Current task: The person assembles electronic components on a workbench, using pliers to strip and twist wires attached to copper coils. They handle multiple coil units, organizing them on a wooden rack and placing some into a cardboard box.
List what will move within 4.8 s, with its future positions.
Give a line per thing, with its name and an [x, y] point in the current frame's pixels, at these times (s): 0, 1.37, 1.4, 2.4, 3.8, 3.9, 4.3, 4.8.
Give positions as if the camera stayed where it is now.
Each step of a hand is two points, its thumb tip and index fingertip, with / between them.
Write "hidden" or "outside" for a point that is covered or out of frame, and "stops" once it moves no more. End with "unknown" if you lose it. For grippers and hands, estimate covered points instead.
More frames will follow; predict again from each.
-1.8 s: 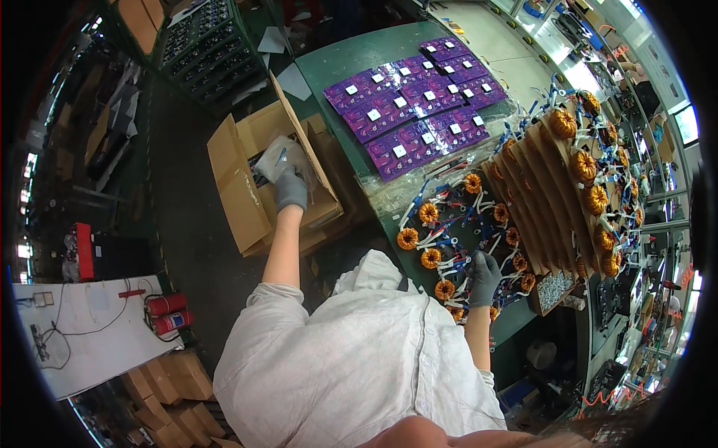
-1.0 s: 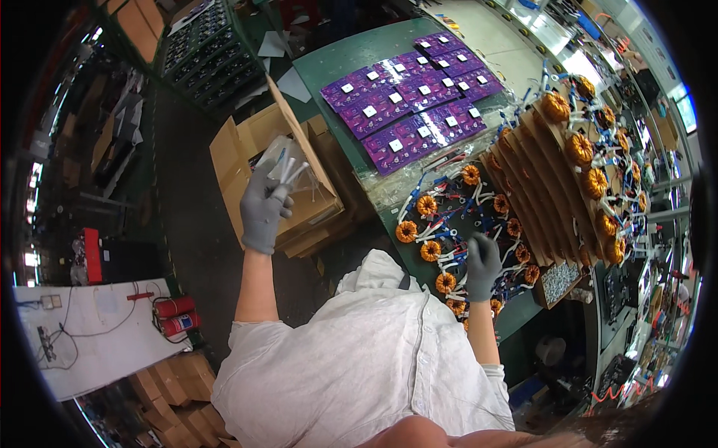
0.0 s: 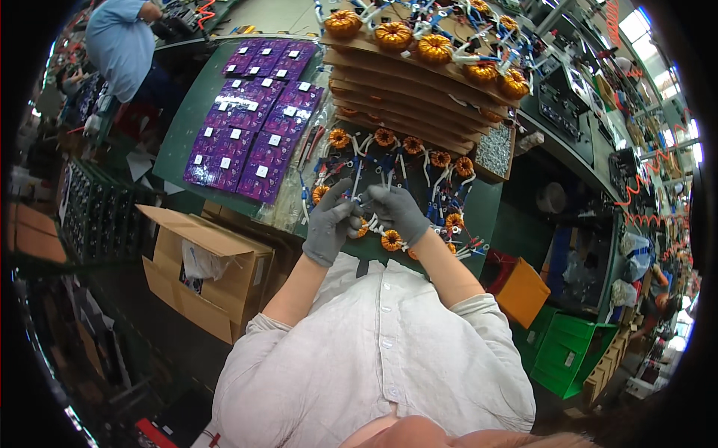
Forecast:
bunch of clear plastic sleeves: [363, 197] [438, 197] [438, 197] [425, 198] [405, 194] [409, 193] [389, 199] [391, 199]
left hand: [347, 204]/[348, 183] [375, 217]/[375, 202] [375, 214]/[375, 199] [393, 223]/[381, 203] [380, 218]/[375, 205] [381, 218]/[375, 205] [376, 217]/[373, 204] [378, 223]/[378, 224]
right hand: [374, 191]/[365, 198] [433, 198]/[427, 201] [431, 199]/[425, 201] [411, 207]/[412, 209] [394, 207]/[397, 209] [397, 207]/[400, 209] [382, 210]/[386, 210] [379, 210]/[384, 211]

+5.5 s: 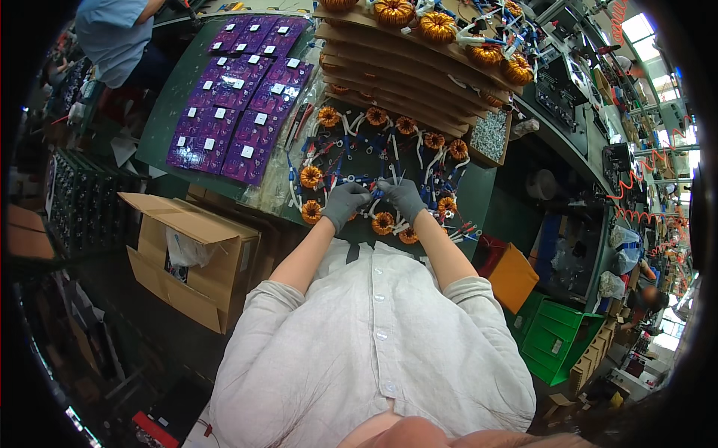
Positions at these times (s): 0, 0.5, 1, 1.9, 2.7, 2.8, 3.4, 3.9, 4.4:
bunch of clear plastic sleeves: [396, 176] [388, 183] [389, 178] [360, 183] [349, 176] [347, 176] [345, 185] [347, 180] [350, 177]
left hand: [368, 196]/[368, 195] [374, 196]/[374, 187] [329, 195]/[315, 180] [340, 201]/[333, 186] [338, 203]/[332, 187] [338, 203]/[333, 187] [332, 205]/[326, 199] [332, 202]/[333, 198] [337, 200]/[335, 200]
right hand: [378, 181]/[379, 186] [372, 190]/[373, 190] [392, 186]/[387, 182] [359, 190]/[363, 190] [349, 189]/[351, 189] [346, 191]/[349, 191] [340, 201]/[344, 195] [337, 183]/[341, 191] [342, 188]/[341, 189]

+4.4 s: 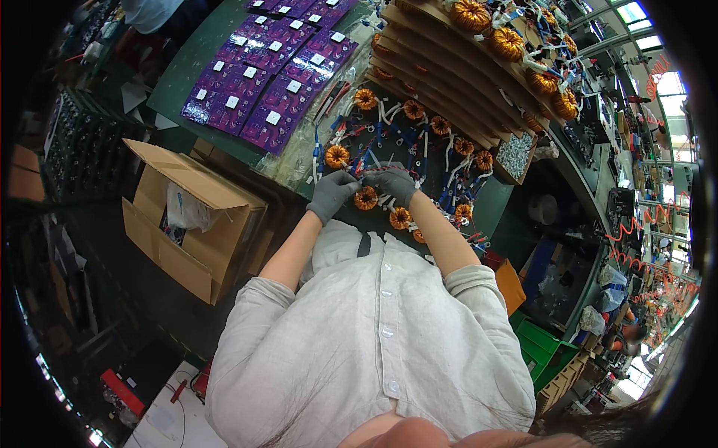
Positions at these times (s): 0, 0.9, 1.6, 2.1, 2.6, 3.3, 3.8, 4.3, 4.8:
bunch of clear plastic sleeves: [376, 165] [372, 163] [372, 163] [431, 150] [409, 180] [425, 167] [389, 140] [388, 151] [380, 149]
left hand: [357, 185]/[355, 185] [357, 184]/[354, 185] [360, 184]/[354, 173] [366, 185]/[362, 169] [400, 192]/[397, 179] [357, 180]/[352, 167] [359, 187]/[363, 174] [340, 158]/[344, 151] [344, 151]/[339, 135]
right hand: [366, 175]/[364, 175] [363, 178]/[363, 178] [366, 175]/[365, 175] [414, 160]/[413, 158] [407, 183]/[411, 184] [422, 174]/[416, 172] [389, 146]/[385, 147] [392, 154]/[388, 158] [379, 153]/[379, 159]

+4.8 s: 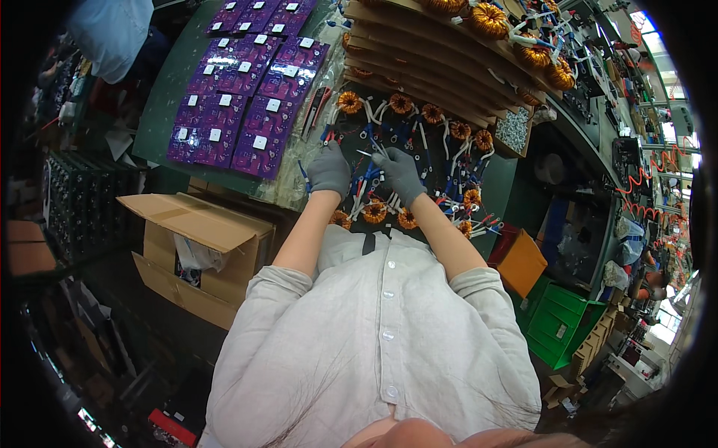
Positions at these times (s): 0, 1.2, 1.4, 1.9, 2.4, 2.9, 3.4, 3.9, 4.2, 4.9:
bunch of clear plastic sleeves: [375, 151] [351, 141] [358, 141] [350, 147] [346, 143] [355, 140] [350, 142] [374, 137] [380, 138] [381, 131]
left hand: [339, 159]/[330, 143] [337, 160]/[338, 147] [337, 159]/[338, 145] [335, 162]/[331, 156] [331, 162]/[335, 163] [336, 159]/[337, 158] [341, 159]/[337, 148] [330, 133]/[339, 124] [335, 126]/[341, 124] [352, 131]/[350, 122]
right hand: [375, 155]/[376, 160] [347, 151]/[351, 150] [353, 152]/[357, 150] [341, 155]/[347, 155] [342, 148]/[346, 152] [347, 147]/[345, 148] [346, 152]/[348, 150] [371, 143]/[375, 144] [379, 142]/[379, 142] [379, 136]/[382, 136]

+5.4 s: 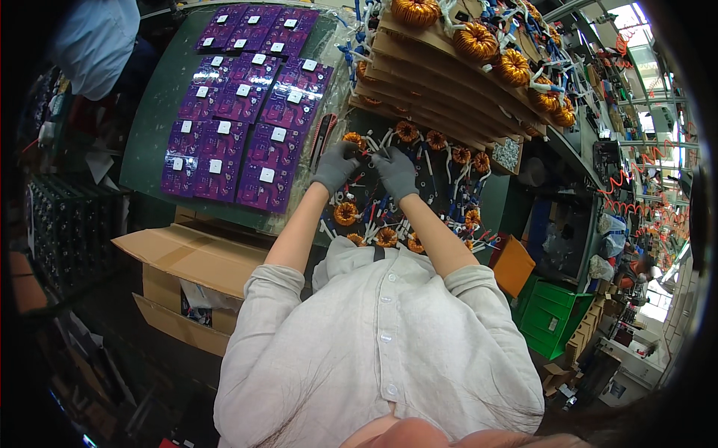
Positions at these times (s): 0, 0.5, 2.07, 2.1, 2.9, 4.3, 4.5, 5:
bunch of clear plastic sleeves: [379, 152] [380, 149] [386, 153] [385, 153] [371, 153] [378, 148] [377, 158] [427, 161]
copper coil with wire leads: [353, 142] [354, 143] [354, 142] [353, 142] [353, 142] [351, 142] [351, 144] [373, 146]
left hand: [355, 161]/[353, 146] [356, 161]/[353, 149] [355, 161]/[350, 147] [355, 161]/[350, 147] [351, 160]/[348, 155] [360, 161]/[353, 149] [362, 165]/[358, 152] [381, 154]/[388, 150]
right hand: [375, 157]/[380, 155] [374, 156]/[378, 155] [376, 156]/[376, 156] [375, 156]/[375, 157] [358, 159]/[364, 158] [367, 153]/[366, 151] [364, 165]/[362, 164] [424, 173]/[421, 169]

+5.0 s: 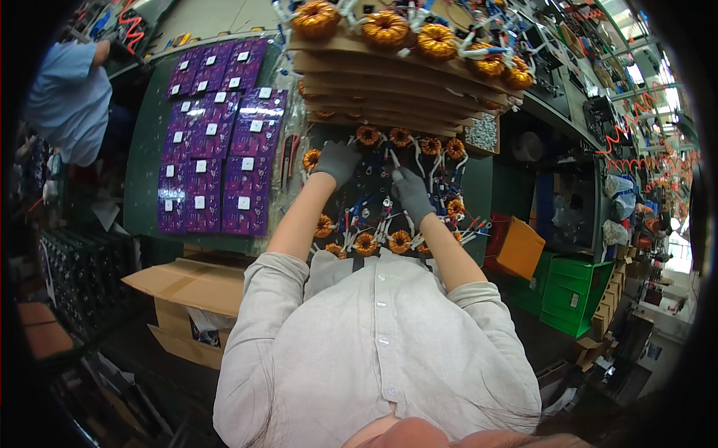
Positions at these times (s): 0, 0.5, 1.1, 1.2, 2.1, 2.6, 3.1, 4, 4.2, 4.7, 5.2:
bunch of clear plastic sleeves: [395, 160] [363, 184] [386, 177] [383, 177] [383, 172] [378, 165] hidden hidden hidden hidden hidden
copper coil with wire leads: [368, 134] [365, 137] [357, 151] [356, 151] [356, 152] [357, 152] [356, 152] [358, 151] [358, 152] [357, 152] [321, 174]
left hand: [349, 162]/[357, 157] [347, 162]/[351, 161] [364, 182]/[370, 169] [364, 176]/[365, 162] [362, 171]/[358, 159] [364, 172]/[361, 159] [352, 164]/[352, 160] [359, 169]/[358, 164] [358, 167]/[356, 164] [370, 175]/[368, 164] [356, 189]/[350, 177]
right hand: [393, 173]/[392, 169] [364, 189]/[367, 186] [394, 183]/[392, 181] [389, 182]/[389, 181] [377, 173]/[377, 172] [376, 168]/[376, 168] [363, 166]/[367, 167] [374, 161]/[370, 161] [372, 161]/[369, 161] [372, 171]/[372, 169] [385, 154]/[382, 152]

